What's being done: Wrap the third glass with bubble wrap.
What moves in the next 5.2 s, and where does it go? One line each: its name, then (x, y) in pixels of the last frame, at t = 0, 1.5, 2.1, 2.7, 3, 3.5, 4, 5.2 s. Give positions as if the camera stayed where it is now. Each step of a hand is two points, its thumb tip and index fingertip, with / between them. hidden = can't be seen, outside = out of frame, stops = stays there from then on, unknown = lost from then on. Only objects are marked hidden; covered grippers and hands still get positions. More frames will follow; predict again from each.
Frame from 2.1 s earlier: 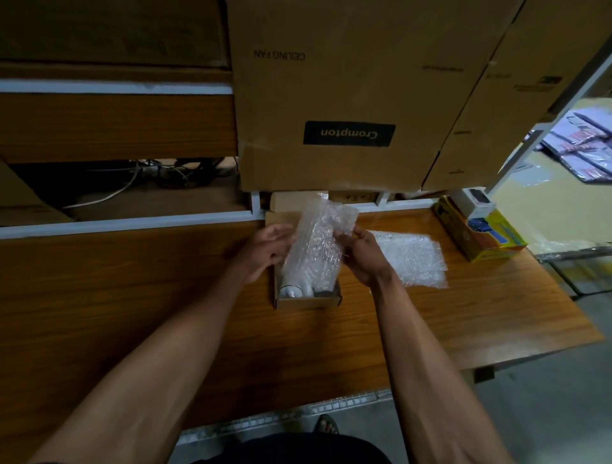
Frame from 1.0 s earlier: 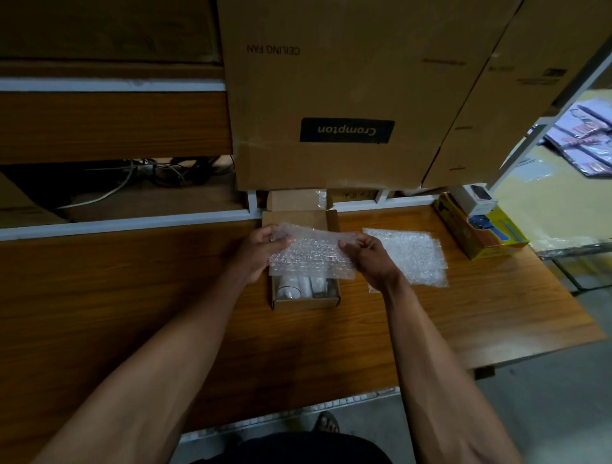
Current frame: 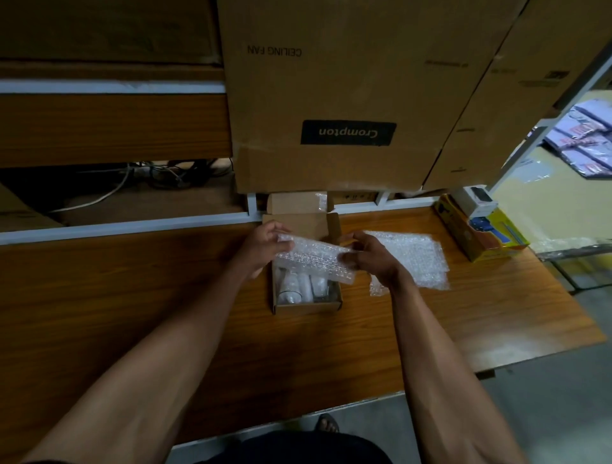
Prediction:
clear bubble wrap sheet: (315, 258) (323, 273) (319, 268) (323, 271) (323, 272) (325, 271) (329, 266) (320, 262)
left hand: (293, 248)/(291, 235) (306, 251)/(310, 245) (310, 247)/(312, 240) (315, 255)/(312, 247) (312, 258)/(314, 251) (306, 254)/(315, 256) (319, 261)/(320, 248) (309, 263)/(310, 263)
right hand: (338, 258)/(338, 243) (334, 252)/(334, 250) (340, 253)/(333, 244) (337, 254)/(336, 250) (340, 258)/(339, 254) (348, 259)/(339, 258) (345, 263)/(342, 252) (331, 265)/(339, 255)

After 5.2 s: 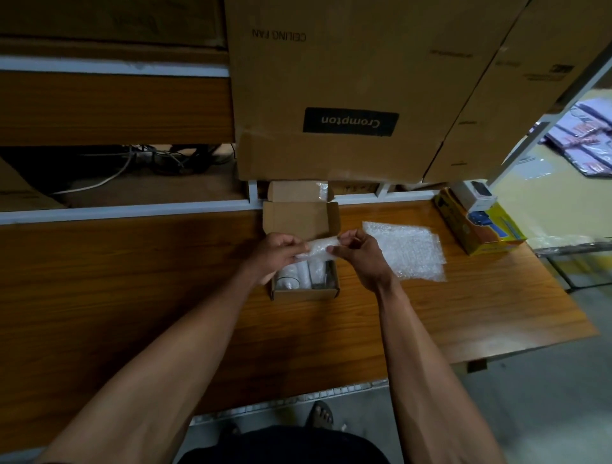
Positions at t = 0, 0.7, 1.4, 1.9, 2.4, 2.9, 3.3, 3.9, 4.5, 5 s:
clear bubble wrap sheet: (318, 249) (294, 255) (279, 269) (287, 270) (287, 266) (282, 265) (281, 266) (283, 269) (280, 263) (281, 264)
left hand: (308, 250)/(309, 249) (295, 257)/(295, 246) (281, 260)/(276, 251) (276, 262)/(278, 254) (285, 274)/(280, 252) (285, 279)/(279, 277) (284, 282)/(277, 272) (282, 279)/(280, 255) (291, 278)/(286, 252) (295, 274)/(284, 247)
right hand: (329, 252)/(337, 243) (306, 256)/(309, 242) (295, 283)/(293, 265) (295, 276)/(292, 260) (298, 277)/(296, 263) (296, 277)/(294, 262) (295, 277)/(294, 262) (294, 278)/(293, 264) (294, 278)/(291, 261) (299, 279)/(299, 262)

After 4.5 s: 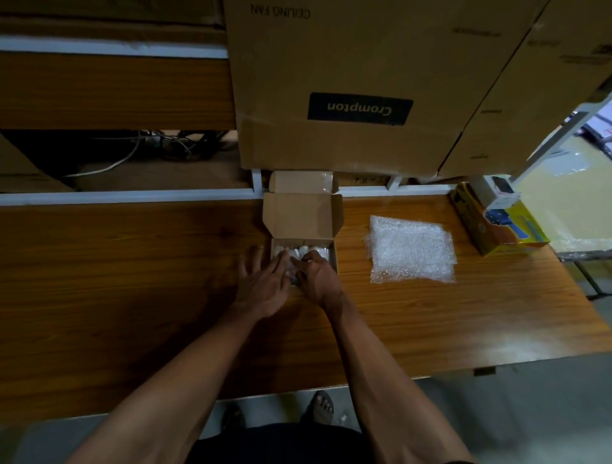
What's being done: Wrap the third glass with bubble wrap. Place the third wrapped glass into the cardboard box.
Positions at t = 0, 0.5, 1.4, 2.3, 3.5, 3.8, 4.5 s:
clear bubble wrap sheet: (411, 250) (411, 250) (411, 250) (411, 250) (418, 247) (413, 225) (349, 216)
left hand: (289, 273)/(286, 246) (294, 268)/(283, 240) (296, 279)/(282, 265) (385, 254)/(385, 234) (406, 236)/(393, 217) (410, 223)/(404, 199) (347, 196)/(332, 182)
right hand: (293, 273)/(291, 254) (298, 274)/(300, 256) (309, 284)/(311, 267) (407, 264)/(413, 253) (448, 228)/(441, 231) (425, 210)/(419, 213) (366, 205)/(372, 187)

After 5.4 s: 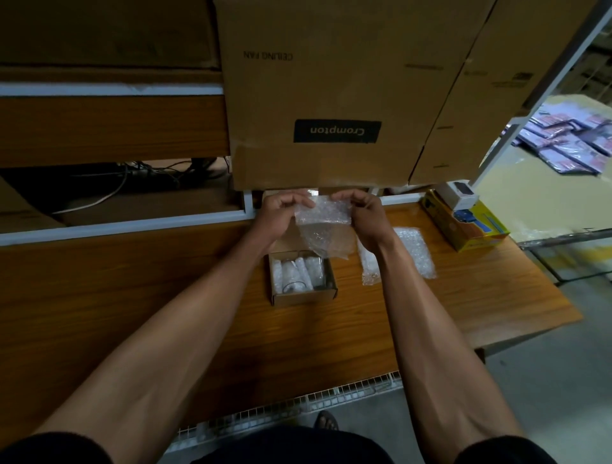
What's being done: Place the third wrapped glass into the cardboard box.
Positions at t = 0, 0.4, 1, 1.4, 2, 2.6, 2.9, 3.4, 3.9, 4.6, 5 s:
clear bubble wrap sheet: (324, 223) (320, 217) (313, 220) (311, 225) (313, 225) (315, 219) (319, 221) (321, 217) (320, 216) (325, 248) (327, 262)
left hand: (297, 210)/(313, 208) (312, 209)/(307, 196) (299, 205)/(304, 196) (292, 198)/(302, 203) (300, 216)/(301, 207) (306, 217)/(303, 203) (308, 222)/(308, 212) (312, 217)/(310, 207) (311, 221)/(312, 213) (319, 245)/(318, 241) (315, 261)/(315, 247)
right hand: (345, 214)/(333, 202) (345, 207)/(332, 194) (331, 202)/(324, 192) (336, 198)/(322, 205) (329, 212)/(324, 208) (327, 217)/(327, 204) (333, 219)/(330, 212) (331, 218)/(332, 207) (333, 220)/(328, 215) (321, 250)/(325, 242) (330, 261)/(336, 263)

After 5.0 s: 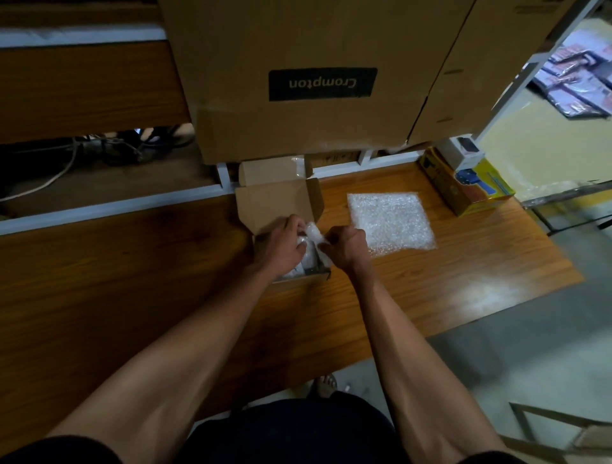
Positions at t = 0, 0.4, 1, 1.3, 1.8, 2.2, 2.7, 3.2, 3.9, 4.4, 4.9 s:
left hand: (305, 243)/(304, 228) (308, 265)/(313, 245) (313, 280)/(308, 243) (311, 280)/(307, 244) (311, 280)/(305, 243) (308, 281)/(305, 244) (305, 282)/(307, 244) (303, 284)/(309, 253) (302, 283)/(309, 253) stops
right hand: (322, 243)/(328, 244) (319, 246)/(326, 239) (316, 242)/(319, 246) (317, 253)/(323, 255) (317, 251)/(316, 233) (316, 253)/(314, 237) (315, 256)/(318, 240) (313, 259)/(313, 234) (306, 265)/(313, 234) (299, 296)/(315, 237) (303, 293)/(318, 231)

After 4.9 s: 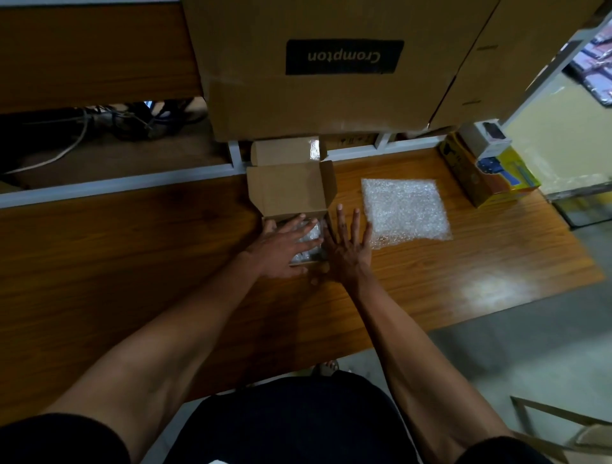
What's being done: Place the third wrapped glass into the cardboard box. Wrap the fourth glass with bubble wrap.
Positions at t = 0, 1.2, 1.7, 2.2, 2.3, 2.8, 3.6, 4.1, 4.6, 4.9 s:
clear bubble wrap sheet: (322, 236) (318, 233) (312, 228) (313, 227) (313, 227) (326, 239) stops
clear bubble wrap sheet: (405, 210) (405, 210) (405, 210) (405, 210) (405, 210) (405, 210) (405, 210) (406, 208) (397, 186) (380, 184)
left hand: (307, 269)/(320, 237) (308, 265)/(303, 249) (272, 248)/(272, 235) (276, 254)/(273, 239) (278, 253)/(274, 240) (297, 226)/(299, 224) (388, 196)/(383, 178) (391, 187)/(393, 185) (382, 160)/(381, 157) (353, 168)/(347, 153)
right hand: (312, 278)/(330, 216) (318, 253)/(318, 225) (306, 249)/(301, 221) (305, 246)/(299, 224) (304, 246)/(299, 224) (343, 222)/(345, 210) (399, 212)/(407, 199) (407, 203)/(429, 181) (425, 172)/(423, 178) (410, 162)/(406, 165)

